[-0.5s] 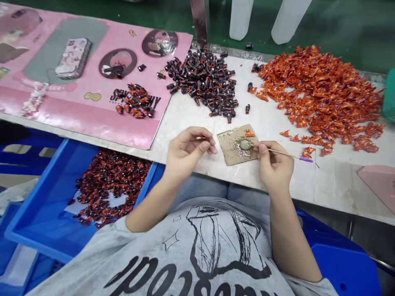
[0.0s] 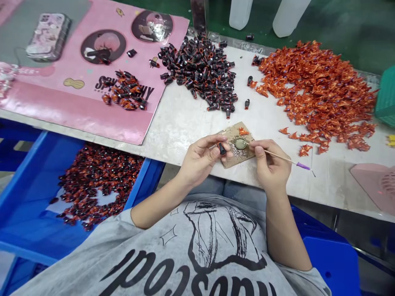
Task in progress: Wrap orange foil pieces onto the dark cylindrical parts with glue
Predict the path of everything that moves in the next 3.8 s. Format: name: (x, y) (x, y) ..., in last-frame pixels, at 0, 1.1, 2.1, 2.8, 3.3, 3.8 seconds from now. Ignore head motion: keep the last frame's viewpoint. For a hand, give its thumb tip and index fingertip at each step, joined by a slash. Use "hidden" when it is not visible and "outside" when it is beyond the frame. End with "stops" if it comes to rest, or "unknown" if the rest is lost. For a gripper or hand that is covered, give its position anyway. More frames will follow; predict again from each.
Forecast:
wooden glue stick with purple end: (281, 158) (274, 176) (277, 155) (271, 152) (296, 155) (304, 141)
dark cylindrical part: (222, 149) (230, 156) (234, 161) (234, 162) (235, 161) (238, 160)
left hand: (225, 150)/(225, 141) (232, 157)/(232, 148) (237, 163)/(236, 153) (238, 164)/(236, 154) (237, 163)/(236, 153) (242, 161)/(237, 154)
right hand: (255, 145)/(247, 147) (252, 166)/(244, 164) (267, 148)/(255, 156) (261, 146)/(250, 153) (292, 146)/(275, 150) (292, 137)/(289, 137)

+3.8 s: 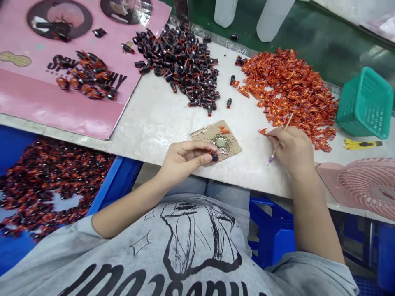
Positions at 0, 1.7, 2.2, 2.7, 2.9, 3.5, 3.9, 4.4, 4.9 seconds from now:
wooden glue stick with purple end: (280, 140) (262, 206) (249, 216) (258, 214) (259, 218) (250, 209) (245, 216) (244, 213) (234, 206)
dark cylindrical part: (215, 156) (229, 187) (226, 198) (229, 190) (227, 187) (229, 187) (228, 204) (224, 194) (224, 196)
orange foil piece: hidden (231, 191) (206, 216) (207, 204) (200, 204) (212, 207) (210, 218) (208, 205) (205, 202)
left hand: (218, 158)/(215, 150) (234, 189)/(237, 191) (236, 201)/(228, 202) (224, 185)/(228, 180) (224, 185)/(225, 177) (228, 194)/(231, 189) (229, 210)/(220, 217) (224, 203)/(219, 207) (218, 200)/(216, 211)
right hand: (270, 136)/(267, 136) (216, 199)/(227, 183) (223, 192)/(225, 196) (227, 200)/(239, 182) (235, 203)/(242, 187) (225, 195)/(233, 185) (225, 209)/(228, 201) (222, 202)/(224, 187) (214, 201)/(220, 198)

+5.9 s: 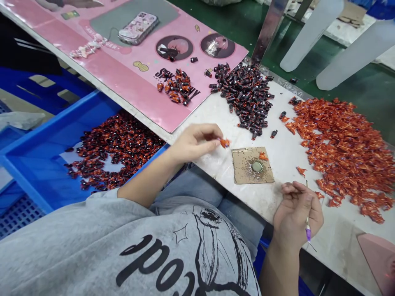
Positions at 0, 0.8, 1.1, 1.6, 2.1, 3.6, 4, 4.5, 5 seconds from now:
wooden glue stick with purple end: (307, 212) (313, 219) (313, 222) (289, 196) (287, 192) (294, 198) (302, 193) (296, 182) (293, 182)
dark cylindrical part: hidden hidden (224, 121) (244, 175) (244, 175) (252, 173) (252, 179) (254, 181) (254, 182)
left hand: (220, 143)/(216, 142) (229, 110)/(231, 110) (224, 124)/(227, 124) (248, 178)/(244, 173) (250, 177)/(251, 170) (258, 174)/(253, 168) (258, 183)/(252, 176) (258, 184)/(259, 176) (256, 186)/(257, 177)
right hand: (309, 191)/(296, 184) (340, 217)/(307, 187) (323, 207)/(303, 195) (273, 176)/(264, 174) (269, 172)/(259, 170) (280, 184)/(267, 177) (272, 179)/(257, 183) (293, 172)/(269, 177) (290, 170)/(267, 178)

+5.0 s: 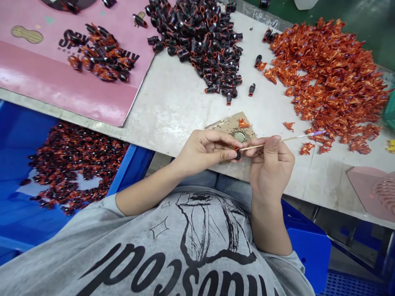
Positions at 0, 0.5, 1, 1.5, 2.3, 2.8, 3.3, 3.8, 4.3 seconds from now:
wooden glue stick with purple end: (283, 140) (281, 141) (279, 142) (326, 150) (319, 169) (292, 201) (282, 206) (278, 216) (274, 210)
dark cylindrical part: (238, 154) (238, 153) (238, 153) (238, 153) (240, 159) (258, 193) (248, 177) (257, 180) (259, 184)
orange foil piece: (307, 148) (307, 148) (307, 148) (307, 151) (306, 156) (269, 174) (272, 169) (274, 170) (270, 179)
left hand: (241, 157)/(241, 147) (241, 156)/(240, 146) (242, 157)/(240, 147) (242, 154)/(240, 147) (245, 164)/(243, 155) (267, 203)/(267, 188) (257, 181)/(252, 160) (258, 186)/(254, 172) (258, 186)/(257, 178)
right hand: (276, 127)/(252, 144) (276, 127)/(253, 144) (276, 127)/(252, 145) (333, 136)/(305, 144) (299, 157)/(309, 157) (266, 179)/(280, 183) (259, 179)/(274, 176) (258, 183)/(273, 176) (249, 184)/(262, 181)

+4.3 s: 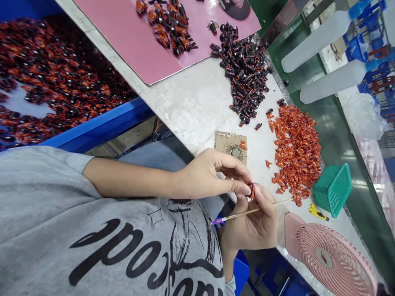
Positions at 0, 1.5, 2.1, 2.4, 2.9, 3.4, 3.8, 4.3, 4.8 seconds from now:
wooden glue stick with purple end: (252, 211) (252, 219) (252, 216) (250, 220) (260, 200) (265, 202) (267, 203) (264, 189) (260, 181)
dark cylindrical part: (249, 190) (247, 200) (249, 196) (249, 197) (250, 176) (197, 83) (197, 80) (197, 75) (196, 70)
orange foil piece: (252, 192) (247, 193) (252, 199) (253, 200) (248, 172) (202, 85) (200, 81) (198, 75) (194, 67)
dark cylindrical part: hidden hidden hidden hidden hidden hidden hidden (222, 57) (215, 126)
left hand: (250, 191)/(250, 185) (247, 192)/(241, 195) (245, 193)/(241, 194) (245, 197)/(242, 199) (246, 173)/(236, 169) (195, 84)/(195, 88) (210, 59)/(214, 55) (216, 61)/(222, 63) (223, 137)/(222, 133)
right hand: (237, 189)/(255, 188) (238, 196)/(262, 187) (242, 195)/(246, 187) (247, 194)/(245, 196) (277, 189)/(248, 169) (288, 197)/(270, 173) (287, 197)/(268, 177) (259, 165)/(251, 162) (253, 158)/(239, 158)

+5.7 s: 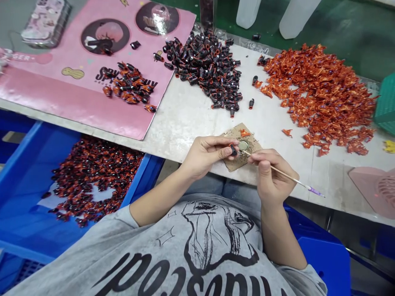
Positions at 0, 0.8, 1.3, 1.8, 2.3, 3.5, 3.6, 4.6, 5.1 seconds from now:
wooden glue stick with purple end: (283, 173) (288, 151) (272, 151) (271, 149) (270, 147) (296, 147) (302, 169) (289, 209) (287, 217)
dark cylindrical part: (234, 150) (234, 157) (236, 158) (237, 159) (236, 159) (238, 161) (239, 162) (263, 183) (262, 190)
orange foil piece: (286, 132) (286, 132) (286, 132) (286, 132) (286, 132) (282, 137) (279, 149) (271, 181) (268, 192)
left hand: (239, 150)/(238, 142) (240, 158)/(238, 151) (240, 160)/(239, 150) (241, 163)/(239, 152) (241, 164)/(241, 154) (242, 163)/(238, 155) (244, 164)/(241, 156) (269, 188)/(273, 176) (268, 192)/(267, 188)
right hand: (261, 157)/(250, 156) (250, 148)/(245, 161) (264, 140)/(249, 152) (262, 140)/(248, 151) (261, 138)/(248, 152) (282, 140)/(279, 141) (280, 149)/(277, 149) (250, 189)/(252, 175) (256, 193)/(264, 187)

